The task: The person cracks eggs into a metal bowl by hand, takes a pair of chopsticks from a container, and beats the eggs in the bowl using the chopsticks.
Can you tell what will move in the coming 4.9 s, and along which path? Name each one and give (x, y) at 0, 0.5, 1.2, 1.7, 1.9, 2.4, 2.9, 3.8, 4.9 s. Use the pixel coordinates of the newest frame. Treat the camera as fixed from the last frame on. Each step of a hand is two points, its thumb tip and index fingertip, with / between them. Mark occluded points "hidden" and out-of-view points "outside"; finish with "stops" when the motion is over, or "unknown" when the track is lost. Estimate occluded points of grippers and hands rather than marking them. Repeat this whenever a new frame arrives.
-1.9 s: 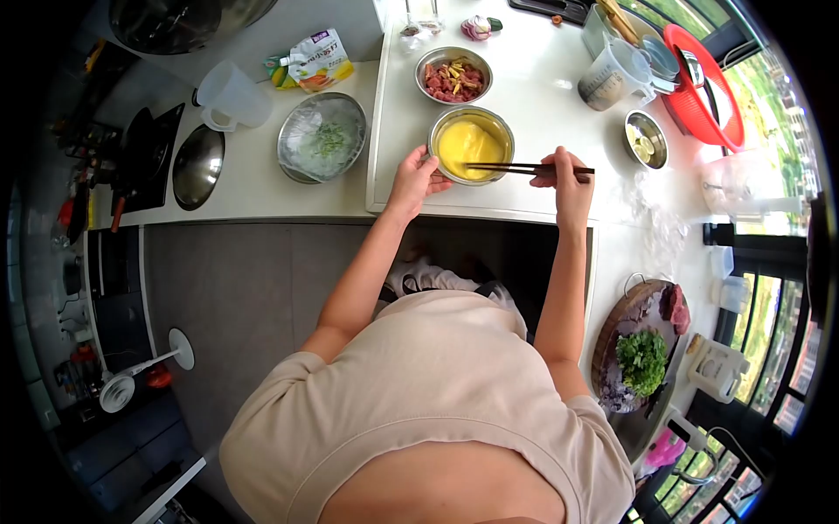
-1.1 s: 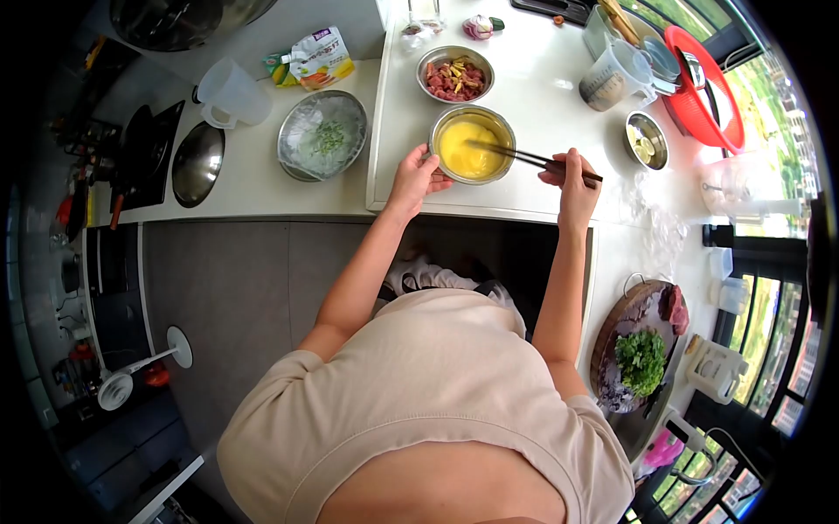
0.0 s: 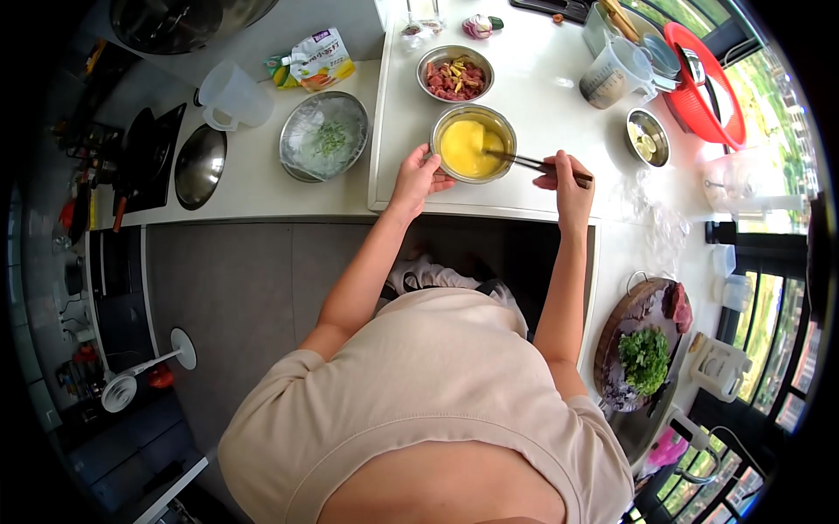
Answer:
right hand: (562, 153)/(546, 162) (563, 154)/(548, 164) (568, 154)/(551, 162) (566, 151)/(550, 160) (569, 151)/(551, 159) (573, 153)/(556, 160) (570, 149)/(555, 159) (567, 148)/(551, 155) (553, 135)/(538, 146)

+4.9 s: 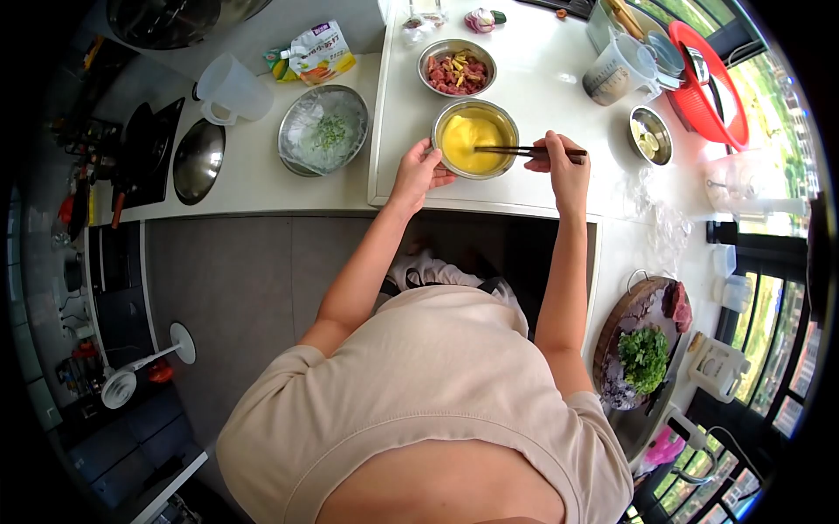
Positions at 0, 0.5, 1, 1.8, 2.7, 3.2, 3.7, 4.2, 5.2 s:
pair of dark chopsticks: (530, 151) (532, 156) (534, 158) (541, 148) (518, 145) (537, 144) (541, 156) stops
right hand: (557, 131)/(541, 142) (564, 134)/(547, 144) (570, 141)/(553, 150) (574, 141)/(558, 148) (551, 126)/(538, 139) (561, 131)/(545, 141) (569, 141)/(552, 151) (574, 144)/(558, 153) (578, 144)/(560, 154)

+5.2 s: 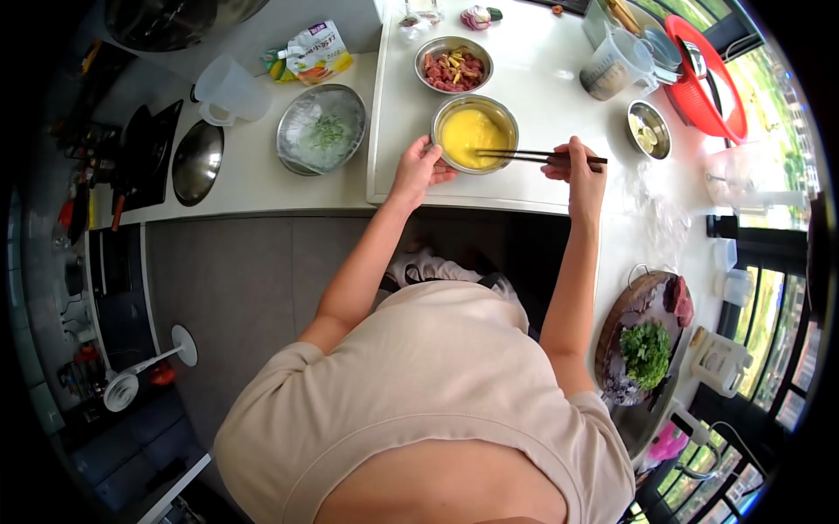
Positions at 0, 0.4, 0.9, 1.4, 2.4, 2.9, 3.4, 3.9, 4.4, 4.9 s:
pair of dark chopsticks: (540, 156) (538, 157) (533, 160) (533, 163) (528, 148) (530, 139) (536, 141) (534, 151) (534, 160) (531, 161)
left hand: (438, 145)/(443, 139) (440, 145)/(444, 140) (439, 145)/(444, 142) (440, 150)/(444, 145) (443, 156)/(440, 150) (443, 162)/(440, 162) (443, 163)/(442, 164) stops

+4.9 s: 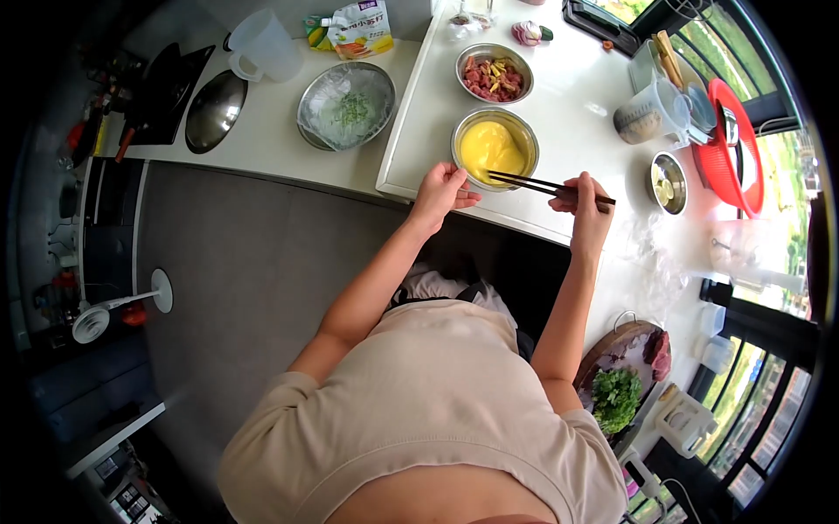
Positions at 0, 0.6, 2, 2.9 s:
pair of dark chopsticks: (551, 187) (566, 184) (559, 169) (583, 193)
right hand: (592, 174)/(572, 183) (595, 173)/(576, 182) (584, 161)/(566, 169) (622, 187)/(602, 193)

